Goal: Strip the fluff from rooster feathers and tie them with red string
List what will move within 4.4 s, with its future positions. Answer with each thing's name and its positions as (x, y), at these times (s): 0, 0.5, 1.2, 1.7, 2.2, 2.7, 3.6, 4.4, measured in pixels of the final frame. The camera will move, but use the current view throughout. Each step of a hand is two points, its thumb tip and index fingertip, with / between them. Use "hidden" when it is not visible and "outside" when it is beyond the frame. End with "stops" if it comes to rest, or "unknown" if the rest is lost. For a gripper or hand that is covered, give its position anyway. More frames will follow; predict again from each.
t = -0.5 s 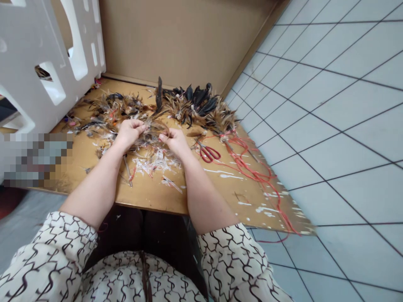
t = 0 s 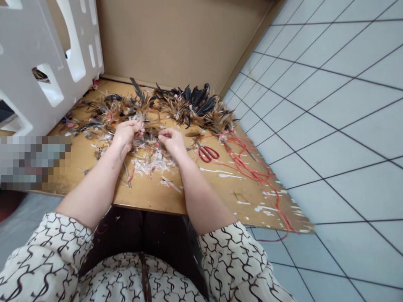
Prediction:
bunch of brown and black rooster feathers: (142, 108) (158, 116) (163, 119) (168, 124) (149, 114) (155, 117) (159, 119) (163, 119)
left hand: (145, 125)/(143, 126) (157, 131)/(154, 133) (156, 132)/(154, 136) (153, 134)/(152, 140) (147, 128)/(146, 134) (151, 131)/(149, 137) (157, 133)/(155, 136) (162, 135)/(160, 139)
right hand: (158, 136)/(159, 134) (152, 129)/(156, 131) (154, 133)/(155, 134) (153, 132)/(156, 137) (165, 123)/(167, 127) (152, 133)/(154, 134) (154, 133)/(158, 136) (156, 130)/(162, 133)

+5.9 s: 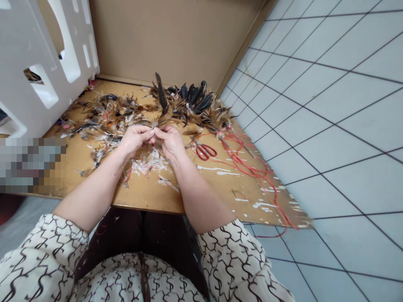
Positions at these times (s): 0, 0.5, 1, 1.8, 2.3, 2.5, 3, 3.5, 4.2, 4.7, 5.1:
bunch of brown and black rooster feathers: (162, 116) (132, 102) (136, 105) (160, 122) (159, 123) (157, 121) (134, 106) (135, 105) (132, 104) stops
left hand: (160, 132)/(154, 138) (135, 116)/(135, 121) (140, 122)/(140, 124) (149, 135)/(146, 141) (149, 136)/(144, 141) (145, 133)/(142, 139) (137, 121)/(137, 125) (137, 122)/(138, 124) (136, 120)/(137, 124) stops
right hand: (149, 127)/(159, 132) (146, 140)/(144, 140) (146, 149)/(143, 152) (153, 136)/(149, 137) (154, 135)/(150, 136) (155, 135)/(151, 135) (163, 135)/(158, 134) (141, 149)/(139, 151) (143, 151)/(140, 153) (146, 148)/(142, 151) (142, 156)/(139, 160)

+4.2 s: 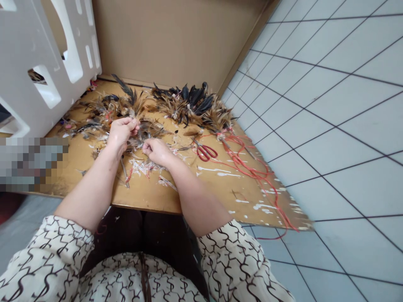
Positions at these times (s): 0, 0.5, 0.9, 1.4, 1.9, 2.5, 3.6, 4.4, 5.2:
bunch of brown and black rooster feathers: (133, 105) (131, 103) (132, 104) (136, 106) (142, 109) (149, 114) (157, 118) (165, 118) (150, 112)
left hand: (137, 121)/(138, 124) (136, 119)/(137, 122) (136, 119)/(137, 122) (139, 122)/(139, 125) (144, 125)/(142, 129) (149, 129)/(147, 135) (158, 135)/(152, 138) (162, 135)/(158, 140) (149, 127)/(148, 130)
right hand: (144, 151)/(141, 154) (147, 149)/(143, 152) (143, 156)/(140, 160) (151, 138)/(154, 138) (156, 129)/(161, 130) (144, 134)/(147, 135) (149, 131)/(154, 132) (152, 122)/(158, 135) (152, 154)/(150, 157)

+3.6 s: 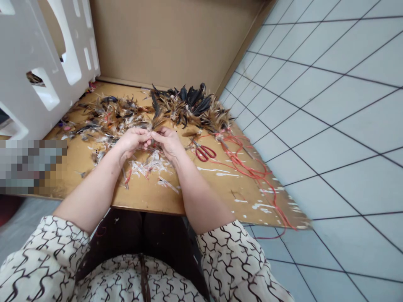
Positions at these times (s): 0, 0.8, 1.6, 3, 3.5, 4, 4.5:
bunch of brown and black rooster feathers: (155, 119) (164, 119) (148, 113) (150, 118) (150, 118) (154, 119) (159, 120)
left hand: (156, 136)/(151, 139) (160, 136)/(156, 141) (148, 128)/(147, 132) (148, 131)/(145, 135) (146, 129)/(143, 136) (149, 133)/(147, 138) (153, 134)/(150, 139)
right hand: (148, 132)/(152, 133) (150, 123)/(157, 136) (151, 155)/(149, 158) (159, 131)/(156, 133) (155, 133)/(153, 134) (149, 136)/(146, 140) (155, 134)/(152, 137)

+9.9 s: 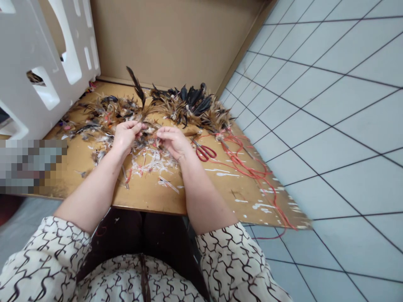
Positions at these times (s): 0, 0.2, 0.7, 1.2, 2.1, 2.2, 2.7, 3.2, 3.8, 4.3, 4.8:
bunch of brown and black rooster feathers: (142, 109) (145, 111) (151, 115) (154, 116) (152, 118) (153, 118) (150, 120) (154, 120) (161, 119) (165, 120) (166, 119)
left hand: (143, 124)/(145, 126) (145, 126)/(147, 128) (152, 129)/(150, 133) (154, 129)/(152, 133) (152, 132)/(153, 136) (152, 131)/(153, 136) (147, 132)/(147, 138) (152, 134)/(152, 139) (160, 136)/(155, 140) stops
right hand: (155, 134)/(158, 135) (156, 134)/(159, 134) (159, 133)/(161, 132) (159, 131)/(161, 130) (155, 129)/(159, 130) (154, 129)/(159, 130) (168, 122)/(175, 124) (148, 134)/(154, 135) (149, 132)/(157, 134) stops

